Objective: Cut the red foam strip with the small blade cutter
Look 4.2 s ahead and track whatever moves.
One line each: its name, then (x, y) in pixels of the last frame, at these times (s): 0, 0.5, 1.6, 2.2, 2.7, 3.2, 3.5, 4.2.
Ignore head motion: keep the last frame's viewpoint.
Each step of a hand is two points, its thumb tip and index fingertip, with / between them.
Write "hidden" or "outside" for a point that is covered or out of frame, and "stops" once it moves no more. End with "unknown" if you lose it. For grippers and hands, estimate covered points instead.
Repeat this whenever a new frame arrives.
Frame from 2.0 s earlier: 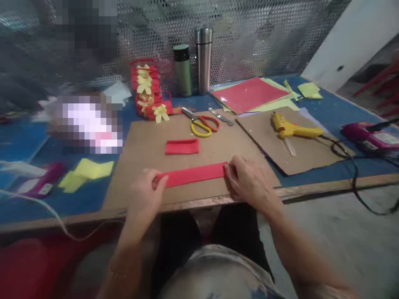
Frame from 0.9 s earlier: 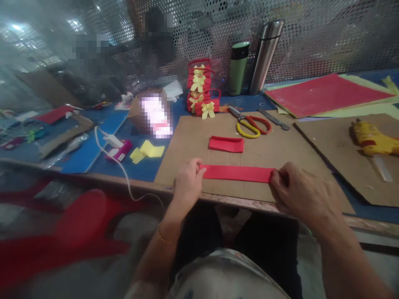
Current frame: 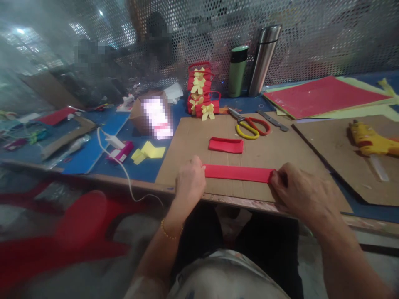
left hand: (201, 167)/(201, 168) (200, 167)/(204, 168) (224, 203)/(222, 175) (222, 204)/(223, 173) (222, 203)/(223, 173) (221, 201)/(222, 174) (220, 201)/(223, 173) (205, 195)/(201, 174)
right hand: (274, 174)/(281, 183) (274, 173)/(281, 182) (275, 172)/(279, 178) (251, 187)/(234, 179) (255, 192)/(244, 184) (300, 191)/(287, 191) (250, 199)/(239, 185) (235, 201)/(232, 183)

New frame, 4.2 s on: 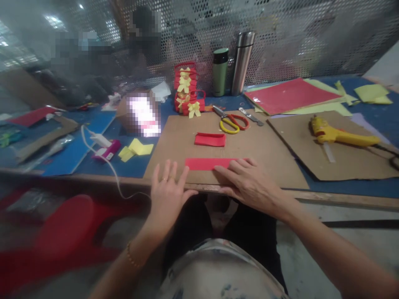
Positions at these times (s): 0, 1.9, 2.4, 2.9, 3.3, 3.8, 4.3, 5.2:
small metal blade cutter: (251, 116) (252, 116) (292, 151) (281, 190) (277, 190) (274, 192) (268, 190) (266, 190)
left hand: (190, 189)/(185, 169) (224, 169)/(221, 158) (224, 170)/(222, 163) (225, 169)/(226, 161) (234, 168)/(244, 165) (233, 167)/(245, 164) (228, 166)/(244, 165) (226, 166)/(244, 164)
right hand: (215, 190)/(213, 174) (248, 122)/(252, 115) (293, 157)/(300, 165) (286, 191)/(274, 189) (281, 194)/(266, 184) (284, 200)/(265, 187) (275, 196)/(260, 182) (273, 196)/(258, 183)

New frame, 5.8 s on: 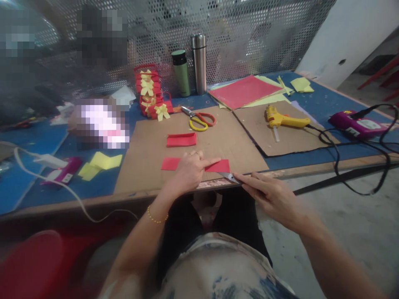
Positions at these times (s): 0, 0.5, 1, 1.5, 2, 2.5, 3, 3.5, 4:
long red foam strip: (195, 165) (196, 166) (196, 166) (202, 167) stops
left hand: (202, 164)/(218, 159) (204, 164)/(218, 158) (199, 180)/(196, 167) (211, 179)/(206, 169) (206, 172)/(212, 166) stops

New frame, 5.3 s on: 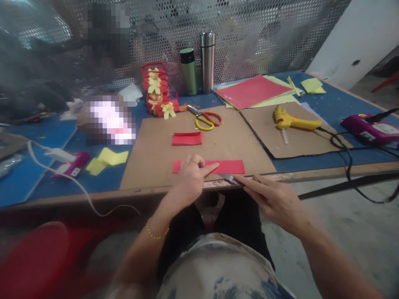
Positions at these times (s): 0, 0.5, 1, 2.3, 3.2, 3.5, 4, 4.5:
small metal blade cutter: (236, 180) (234, 181) (233, 181) (229, 181) (227, 182) (224, 182) (223, 182) (221, 182)
left hand: (208, 170)/(218, 165) (208, 170)/(218, 165) (209, 169)/(219, 165) (196, 172)/(206, 166) (196, 172)/(206, 166) (194, 170)/(205, 166) (190, 170)/(205, 166) (190, 170)/(205, 165)
right hand: (249, 189)/(234, 177) (247, 188)/(232, 177) (244, 188)/(229, 178) (241, 189)/(227, 177) (238, 189)/(225, 178) (235, 189)/(222, 178) stops

